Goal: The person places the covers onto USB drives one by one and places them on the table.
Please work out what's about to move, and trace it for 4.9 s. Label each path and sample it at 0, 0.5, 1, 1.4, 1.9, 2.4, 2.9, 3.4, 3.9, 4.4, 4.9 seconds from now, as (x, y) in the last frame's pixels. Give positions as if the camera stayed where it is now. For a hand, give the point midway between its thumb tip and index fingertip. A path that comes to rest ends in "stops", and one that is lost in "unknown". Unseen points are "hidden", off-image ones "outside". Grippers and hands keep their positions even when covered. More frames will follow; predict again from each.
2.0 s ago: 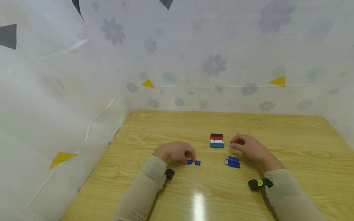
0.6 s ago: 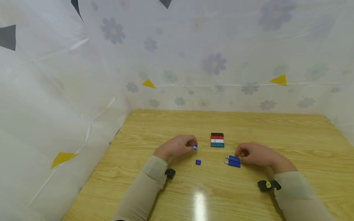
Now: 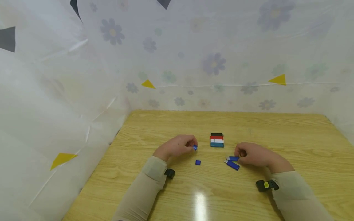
blue USB cap: (195, 148) (196, 146) (198, 146) (200, 146) (203, 147) (205, 148) (206, 147) (205, 145) (207, 145) (216, 147) (215, 149)
blue USB drive: (233, 158) (231, 151) (223, 148) (219, 149) (214, 148) (212, 148) (212, 147) (212, 146) (214, 145) (223, 147) (221, 150)
left hand: (197, 148) (197, 147) (200, 147) (202, 145) (205, 147) (207, 149) (208, 148) (207, 147) (208, 144) (205, 142) (205, 143)
right hand: (239, 158) (237, 152) (229, 150) (226, 150) (220, 150) (217, 150) (217, 150) (217, 148) (220, 147) (229, 148) (227, 151)

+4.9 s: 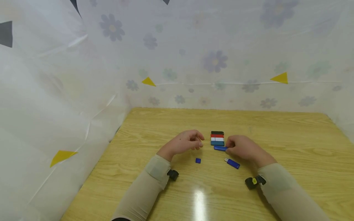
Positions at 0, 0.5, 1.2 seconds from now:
left hand: (205, 142) (203, 144) (200, 152)

